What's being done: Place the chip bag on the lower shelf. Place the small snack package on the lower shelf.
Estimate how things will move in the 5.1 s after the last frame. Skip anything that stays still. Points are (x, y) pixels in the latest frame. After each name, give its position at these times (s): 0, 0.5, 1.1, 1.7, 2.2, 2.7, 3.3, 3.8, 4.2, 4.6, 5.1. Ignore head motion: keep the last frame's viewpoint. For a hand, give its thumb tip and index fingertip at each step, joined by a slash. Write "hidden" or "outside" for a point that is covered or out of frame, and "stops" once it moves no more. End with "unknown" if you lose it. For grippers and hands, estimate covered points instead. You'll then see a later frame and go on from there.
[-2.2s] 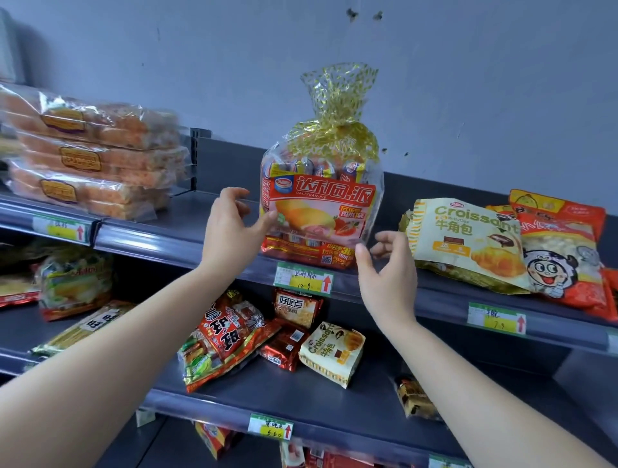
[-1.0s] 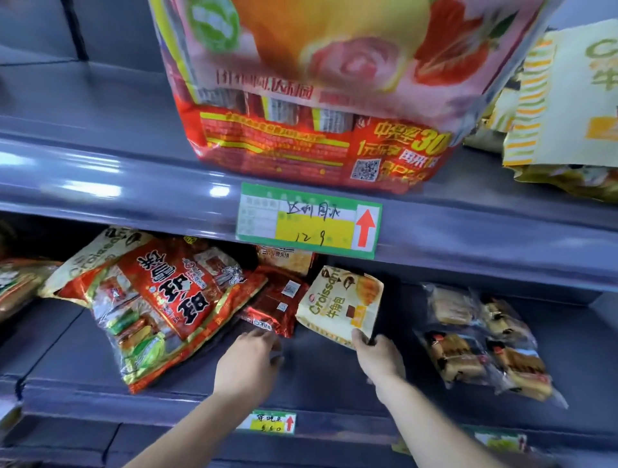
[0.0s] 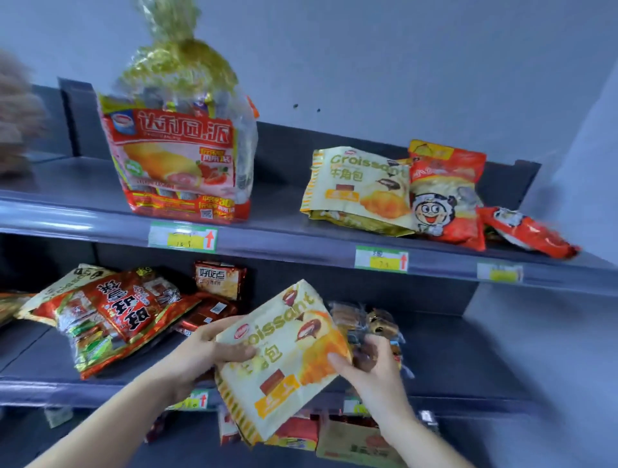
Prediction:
cream croissant bag: (280, 359) (380, 202) (348, 183) (349, 187) (349, 189) (349, 189) (349, 189) (349, 189) (349, 189) hidden hidden
large red rice cracker bag: (114, 317) (114, 317) (114, 317) (114, 317) (114, 317) (114, 317) (115, 309) (125, 325) (19, 383) outside outside
left hand: (267, 363)/(266, 330) (343, 238)/(315, 173) (305, 206)/(322, 180) (302, 229)/(307, 209) (210, 369)/(216, 353) (102, 370)/(109, 364) (99, 357)/(101, 344) (96, 349)/(93, 343) outside outside outside
right hand: (327, 351)/(352, 337) (423, 226)/(445, 218) (370, 196)/(390, 195) (373, 231)/(404, 205) (307, 354)/(307, 342) (199, 345)/(204, 338) (132, 343)/(146, 359) (155, 331)/(145, 333) (92, 327)/(61, 341) outside outside

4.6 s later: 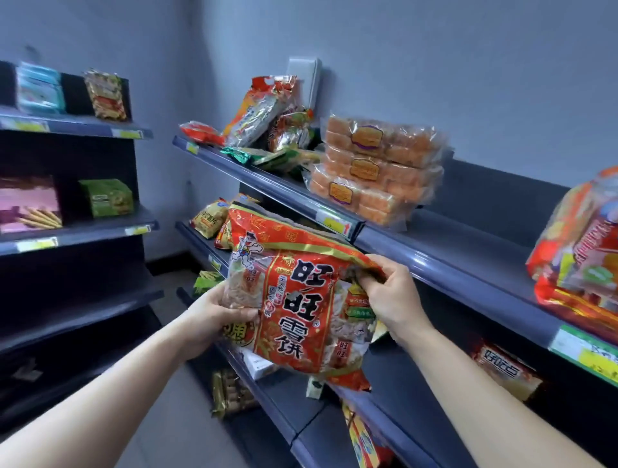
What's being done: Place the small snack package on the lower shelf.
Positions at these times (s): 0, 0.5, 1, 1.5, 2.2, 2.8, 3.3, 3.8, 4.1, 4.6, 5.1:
large red rice cracker bag: (299, 299) (231, 177) (238, 107) (233, 78) (258, 119) (267, 135) (257, 135) stops
green and white biscuit pack: (246, 154) (246, 154) (246, 154) (246, 154) (243, 145) (257, 104) (244, 120) (251, 118) (267, 133) (321, 233) (402, 386)
left hand: (264, 322)/(261, 294) (198, 187)/(203, 190) (217, 122)/(215, 124) (219, 93)/(215, 99) (235, 122)/(232, 127) (246, 129)/(237, 129) (236, 112)/(243, 121) (249, 114)/(247, 116) (265, 127)/(268, 132) (311, 248)/(322, 224) (380, 383)/(392, 361)
right hand: (354, 266)/(341, 262) (250, 186)/(271, 164) (245, 107)/(266, 102) (257, 133)/(270, 133) (256, 147)/(254, 141) (280, 85)/(260, 83) (269, 108)/(251, 103) (268, 116)/(275, 107) (289, 138)/(285, 125) (356, 245)/(354, 228) (445, 425)/(452, 406)

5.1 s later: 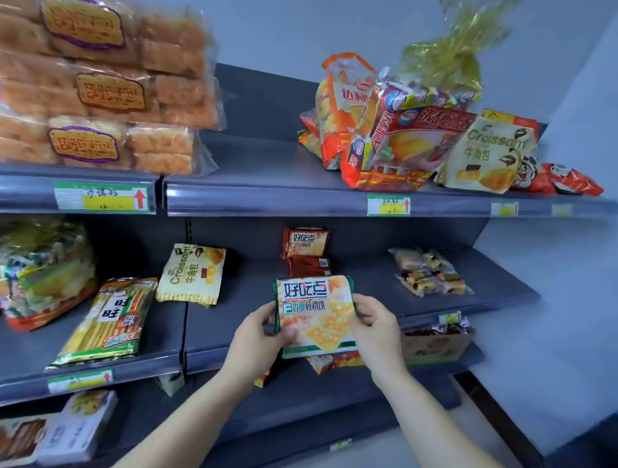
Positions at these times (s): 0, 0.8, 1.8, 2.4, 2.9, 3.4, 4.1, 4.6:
green and white biscuit pack: (316, 316) (324, 306) (321, 300) stops
cream croissant bag: (192, 274) (192, 274) (195, 273) (277, 302) (333, 296) (488, 243) (526, 151) (505, 154)
left hand: (293, 329)/(289, 304) (304, 310)/(304, 295) (204, 299)/(207, 290) (248, 303)/(251, 306) (295, 304)/(270, 281) (436, 240)/(454, 215) (500, 167)/(503, 119) (479, 170)/(480, 126)
right hand: (350, 312)/(346, 296) (349, 308)/(343, 290) (317, 302)/(316, 294) (300, 286)/(297, 294) (371, 289)/(369, 274) (507, 257)/(516, 245) (537, 165)/(547, 162) (517, 167)/(517, 155)

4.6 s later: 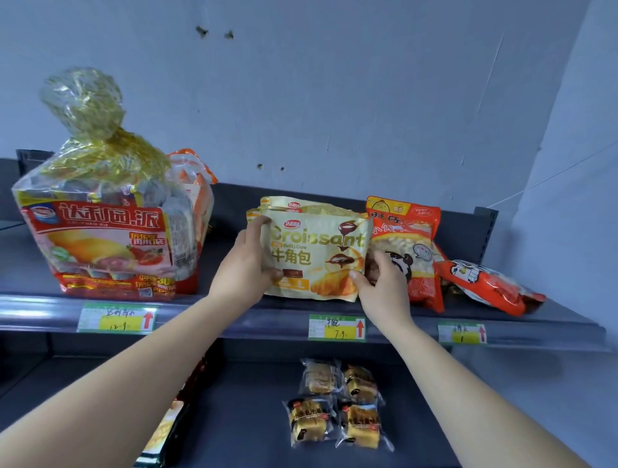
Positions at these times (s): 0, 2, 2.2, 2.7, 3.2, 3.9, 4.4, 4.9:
cream croissant bag: (311, 253) (298, 254) (297, 256) (294, 245) (294, 247) (273, 249) stops
left hand: (282, 273)/(270, 219) (288, 283)/(278, 207) (288, 284)/(275, 209) (297, 265)/(282, 202) (282, 271)/(280, 226) (130, 382)/(151, 362) outside outside
right hand: (351, 269)/(361, 253) (331, 234)/(330, 237) (329, 222)/(322, 222) (353, 203)/(353, 194) (340, 229)/(338, 221) (285, 298)/(286, 291) outside outside

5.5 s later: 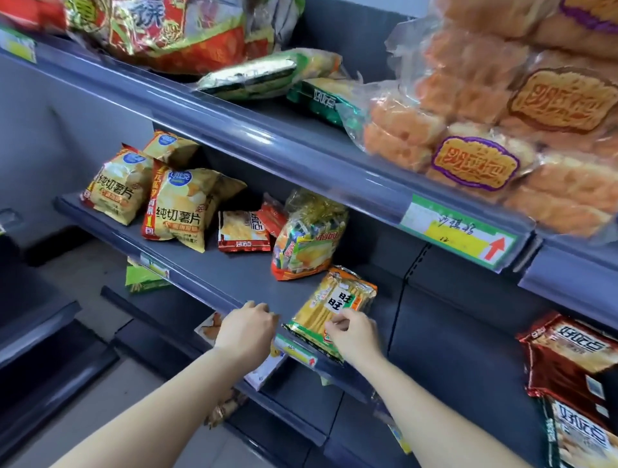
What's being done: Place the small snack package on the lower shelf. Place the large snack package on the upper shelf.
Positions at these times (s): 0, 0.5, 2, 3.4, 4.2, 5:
green pie bag with gold top: (309, 236) (311, 233) (414, 434) outside outside outside
left hand: (261, 328)/(270, 324) (304, 262)/(279, 223) (287, 431)/(358, 353) outside outside outside
right hand: (327, 320)/(330, 322) (308, 263)/(327, 245) outside/(530, 433) unknown

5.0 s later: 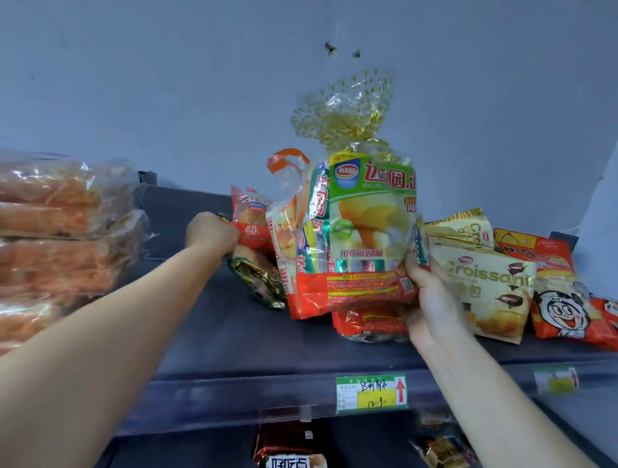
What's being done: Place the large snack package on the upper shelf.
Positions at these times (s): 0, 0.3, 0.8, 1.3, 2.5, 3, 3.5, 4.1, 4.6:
green pie bag with gold top: (355, 232) (332, 225) (299, 252) (268, 274) (267, 265) (267, 265) (267, 265) hidden hidden
red bean bun packet: (251, 220) (219, 226) (218, 176) (219, 156) (262, 384) outside outside outside (451, 447)
left hand: (233, 236)/(232, 240) (192, 224)/(191, 229) (168, 146)/(175, 144) (139, 126)/(151, 137) (128, 456)/outside outside outside outside (435, 467)/(423, 438)
right hand: (400, 255)/(400, 239) (375, 240)/(375, 236) (337, 268)/(348, 272) (304, 302)/(332, 308) outside/(317, 358) outside outside outside outside/(471, 467)

